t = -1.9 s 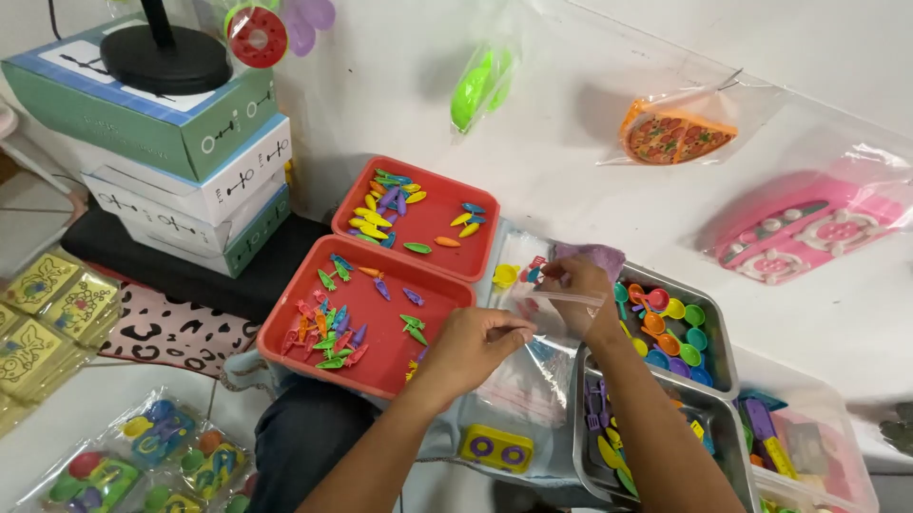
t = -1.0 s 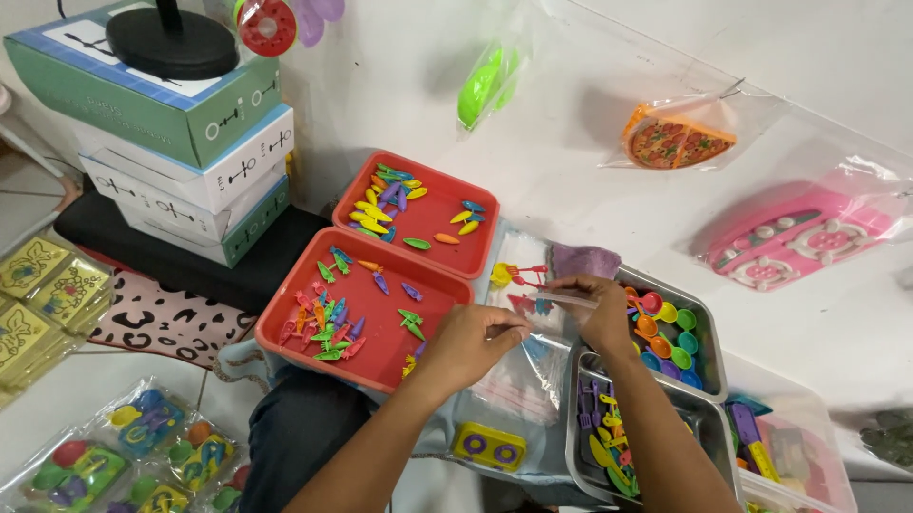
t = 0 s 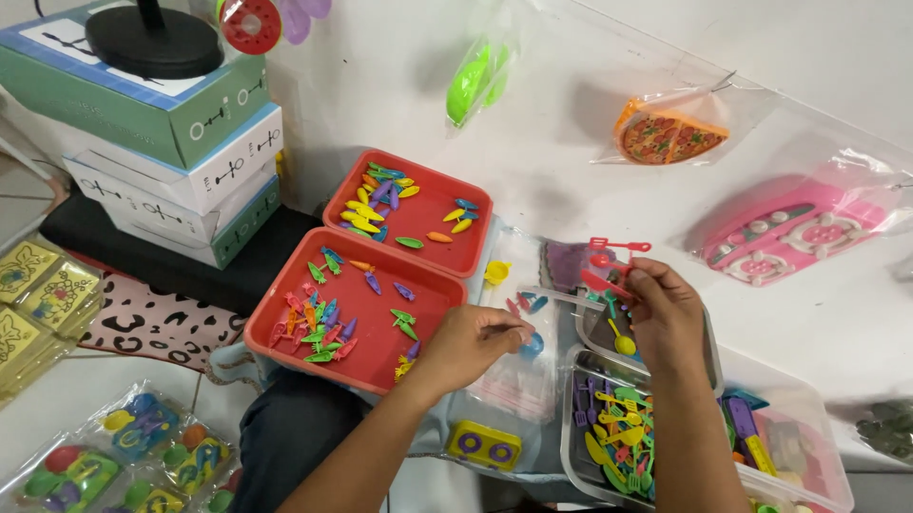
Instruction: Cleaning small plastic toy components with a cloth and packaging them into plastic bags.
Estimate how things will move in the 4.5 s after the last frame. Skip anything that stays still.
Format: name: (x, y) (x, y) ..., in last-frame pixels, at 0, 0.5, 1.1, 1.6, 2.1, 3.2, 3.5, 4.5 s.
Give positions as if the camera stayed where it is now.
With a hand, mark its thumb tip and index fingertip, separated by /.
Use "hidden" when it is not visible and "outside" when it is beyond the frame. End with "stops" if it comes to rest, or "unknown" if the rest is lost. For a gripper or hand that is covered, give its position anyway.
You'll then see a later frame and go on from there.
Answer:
clear plastic zip bag: (522, 370) (529, 363) (536, 367) (555, 384) (561, 385) (543, 380) (543, 379) (551, 362)
yellow toy stove with purple burners: (484, 446) (488, 440) (497, 437) (507, 436) (509, 433) (503, 435) (501, 435) (509, 430)
red toy utensils: (611, 265) (626, 357) (617, 361) (633, 350) (616, 341) (560, 366) (556, 369) (555, 360)
left hand: (518, 340)/(527, 331) (524, 338)/(531, 334) (532, 339)/(535, 338) (547, 366)/(554, 357) (554, 374)/(560, 364) (546, 367)/(557, 361) (548, 372)/(555, 368) (546, 354)/(552, 346)
right hand: (635, 274)/(634, 259) (654, 353)/(660, 332) (662, 355)/(658, 342) (661, 357)/(678, 345) (634, 352)/(654, 343) (561, 375)/(570, 350) (561, 370)/(564, 336) (574, 354)/(642, 269)

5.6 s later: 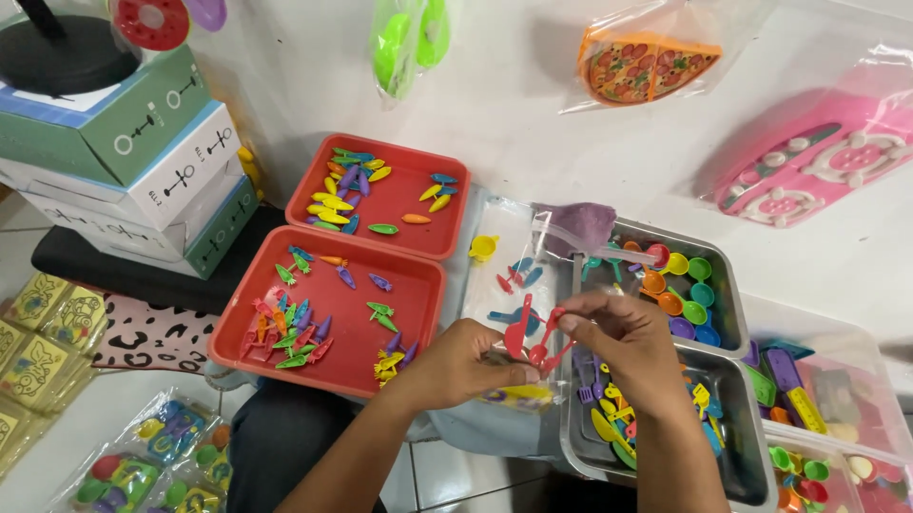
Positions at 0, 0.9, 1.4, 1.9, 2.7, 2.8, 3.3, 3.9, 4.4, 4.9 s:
clear plastic zip bag: (559, 306) (580, 300) (588, 302) (578, 289) (609, 297) (590, 284) (610, 275) (618, 301) (618, 271) (631, 265)
yellow toy stove with purple burners: (522, 395) (522, 395) (525, 403) (524, 402) (531, 384) (529, 384) (529, 383) (528, 378) (530, 374) (533, 371)
left hand: (525, 381)/(532, 376) (528, 382)/(538, 374) (531, 407)/(539, 386) (531, 403)/(535, 385) (526, 413)/(534, 384) (523, 411)/(531, 380) (523, 414)/(526, 386) (525, 407)/(530, 377) (526, 401)/(529, 372) (530, 394)/(530, 367)
right hand: (565, 325)/(565, 310) (564, 327)/(562, 310) (571, 320)/(570, 298) (560, 340)/(559, 324) (558, 341)/(556, 320) (577, 320)/(567, 308) (600, 318)/(592, 303) (582, 355)/(583, 336) (575, 343)/(572, 308) (574, 329)/(574, 316)

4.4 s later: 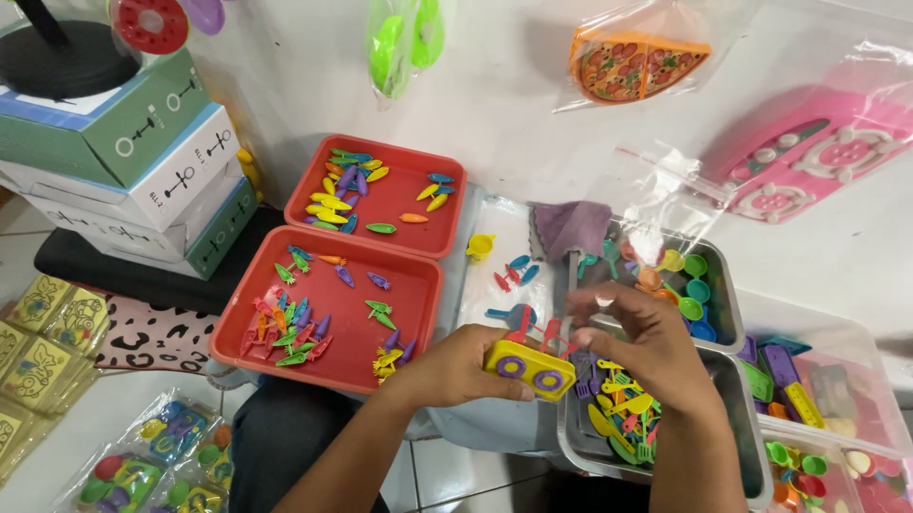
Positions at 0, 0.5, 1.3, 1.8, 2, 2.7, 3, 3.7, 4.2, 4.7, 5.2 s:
clear plastic zip bag: (616, 268) (629, 262) (619, 247) (619, 261) (613, 255) (506, 309) (501, 302) (491, 309) (486, 303) (519, 311) (560, 378)
yellow toy stove with purple burners: (529, 370) (532, 367) (530, 351) (532, 356) (532, 355) (499, 398) (476, 386) (462, 389) (459, 388) (482, 390) (510, 443)
red toy utensils: (548, 333) (547, 333) (538, 323) (542, 327) (540, 329) (493, 372) (473, 359) (462, 359) (458, 361) (485, 365) (489, 383)
pair of blue toy vegetables: (525, 268) (525, 268) (525, 268) (525, 268) (525, 268) (525, 268) (525, 268) (558, 256) (587, 244) (608, 300) (607, 407)
left hand: (525, 397)/(528, 368) (528, 390)/(529, 363) (522, 377)/(521, 349) (525, 378)/(526, 350) (527, 380)/(528, 348) (488, 304)/(494, 291) (486, 295)/(494, 279) (478, 301)/(489, 284) (473, 293)/(485, 282) (502, 322)/(518, 298) (547, 404)/(564, 389)
right hand: (574, 339)/(571, 305) (573, 326)/(572, 313) (580, 329)/(572, 312) (576, 341)/(568, 329) (587, 319)/(576, 305) (534, 368)/(522, 337) (548, 295)/(541, 277) (517, 263)/(519, 251) (606, 255)/(601, 232) (633, 314)/(628, 287) (636, 417)/(627, 397)

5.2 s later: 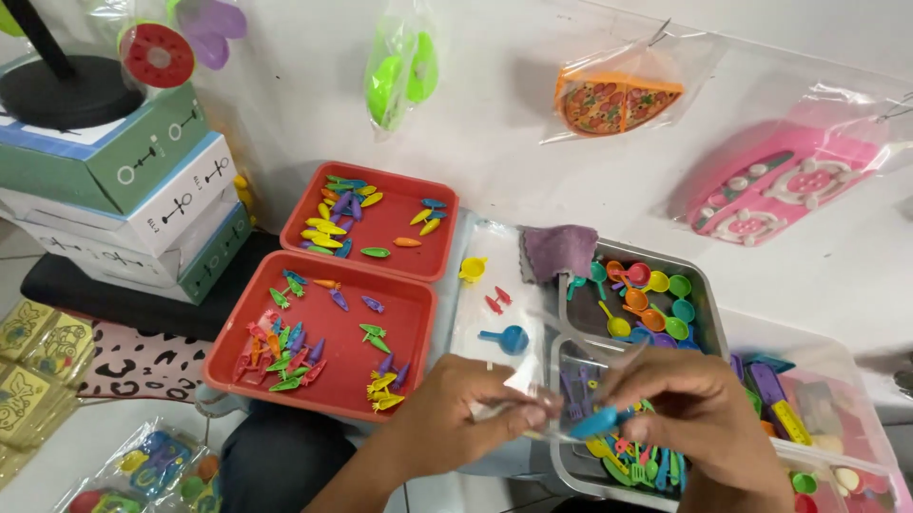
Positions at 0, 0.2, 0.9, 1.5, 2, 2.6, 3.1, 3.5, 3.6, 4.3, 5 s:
clear plastic zip bag: (549, 396) (562, 422) (519, 377) (544, 384) (537, 380) (529, 369) (529, 357) (555, 342) (555, 342) (577, 322) (563, 300)
yellow toy stove with purple burners: (503, 462) (517, 489) (483, 451) (503, 443) (500, 443) (502, 437) (500, 437) (513, 430) (514, 429) (523, 413) (527, 411)
red toy utensils: (481, 404) (483, 411) (487, 433) (507, 427) (504, 428) (505, 421) (504, 419) hidden hidden hidden hidden
pair of blue toy vegetables: (596, 423) (604, 438) (582, 325) (565, 337) (544, 351) (529, 337) (516, 355) (538, 345) (538, 345) (532, 351) (522, 371)
left hand: (538, 422)/(554, 407) (538, 449)/(555, 434) (516, 351)/(523, 343) (532, 369)/(539, 348) (534, 377)/(538, 365) (527, 391)/(534, 360) (527, 393)/(531, 386) (526, 411)/(538, 400) (530, 409)/(540, 398) (526, 396)/(544, 386) (520, 415)/(529, 400)
right hand: (623, 433)/(615, 413) (630, 455)/(625, 428) (597, 339)/(602, 317) (588, 348)/(587, 335) (568, 360)/(565, 353) (545, 348)/(546, 326) (547, 341)/(541, 316) (561, 341)/(556, 330) (559, 342)/(554, 330) (563, 341)/(558, 320) (545, 362)/(538, 338)

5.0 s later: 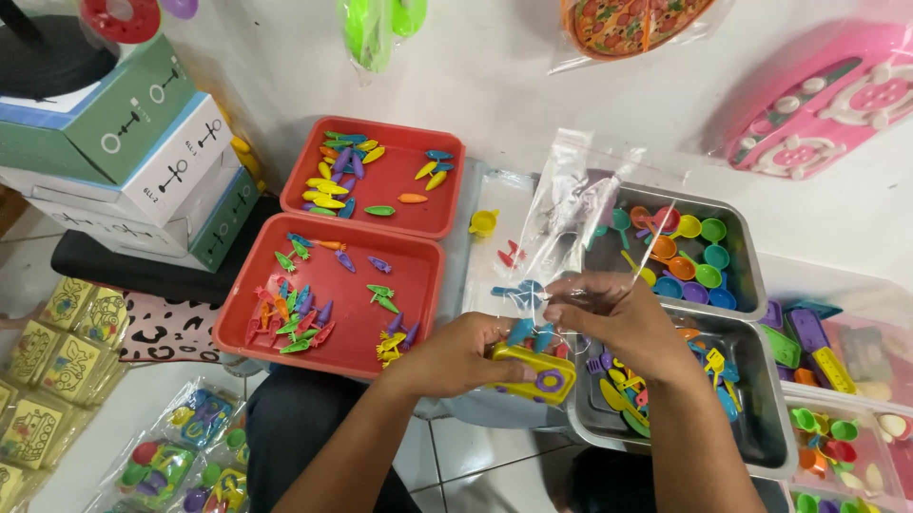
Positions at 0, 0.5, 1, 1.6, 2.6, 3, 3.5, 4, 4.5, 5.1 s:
clear plastic zip bag: (573, 256) (586, 256) (583, 247) (591, 274) (513, 277) (484, 293) (469, 313) (479, 318) (520, 353) (525, 345)
yellow toy stove with purple burners: (535, 375) (537, 358) (533, 350) (534, 349) (482, 375) (459, 379) (454, 383) (449, 389) (479, 432) (499, 420)
red toy utensils: hidden hidden hidden hidden (480, 352) (463, 348) (454, 354) hidden hidden (503, 398)
pair of blue toy vegetables: (531, 333) (535, 325) (529, 338) (516, 338) (466, 373) (452, 377) (443, 386) (436, 397) (463, 408) (489, 419)
pair of small red toy vegetables: (511, 254) (511, 254) (511, 254) (511, 254) (511, 254) (511, 254) (544, 256) (587, 259) (645, 263) (576, 319)
left hand: (527, 379)/(537, 363) (528, 369)/(536, 342) (536, 380)/(537, 348) (537, 378)/(535, 349) (496, 298)/(505, 275) (483, 284)/(491, 272) (470, 277)/(481, 264) (474, 318)/(497, 297) (517, 362)/(544, 343) (520, 310)/(533, 295)
right hand: (554, 323)/(548, 298) (558, 327)/(551, 304) (563, 313)/(554, 293) (531, 330)/(529, 300) (522, 381)/(499, 343) (562, 323)/(547, 289) (535, 247)/(521, 241) (507, 262)/(503, 256) (663, 259)/(647, 240) (586, 315)/(580, 304)

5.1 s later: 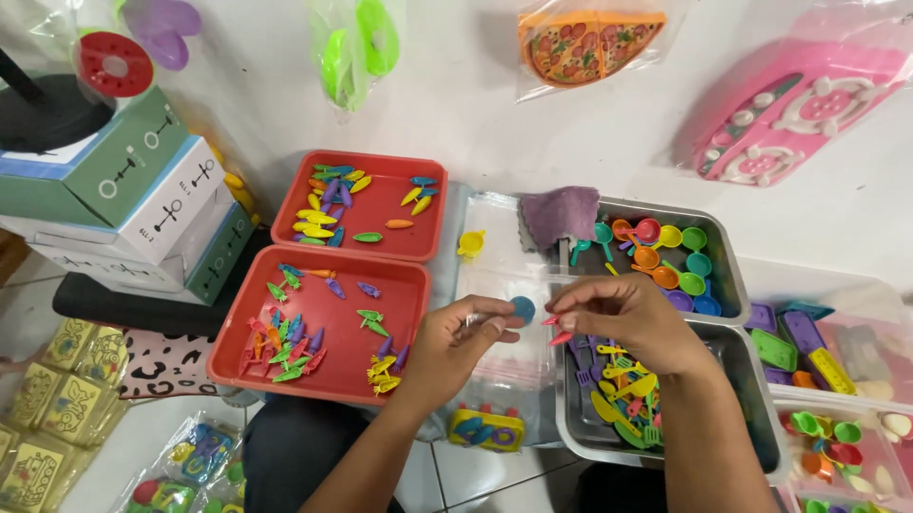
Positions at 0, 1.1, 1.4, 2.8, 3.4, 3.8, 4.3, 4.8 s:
clear plastic zip bag: (506, 356) (517, 353) (511, 353) (509, 330) (600, 251) (604, 268) (572, 259) (562, 281)
yellow toy stove with purple burners: (485, 430) (487, 424) (484, 425) (492, 406) (523, 350) (510, 350) stops
pair of blue toy vegetables: (475, 430) (477, 428) (475, 428) (478, 406) (508, 355) (499, 356) stops
pair of small red toy vegetables: (556, 329) (561, 308) (545, 313) (504, 386) (552, 337) (538, 342) (534, 354) (529, 353)
left hand: (500, 323)/(513, 309) (528, 351)/(525, 329) (518, 345)/(518, 328) (506, 322)/(504, 295) (532, 376)/(531, 340) (524, 369)/(521, 338) stops
right hand: (565, 325)/(559, 315) (569, 325)/(568, 309) (566, 328)/(547, 305) (541, 339)/(530, 320) (604, 293)/(583, 258) (565, 328)/(556, 311) (552, 344)/(546, 324) (551, 339)/(552, 312)

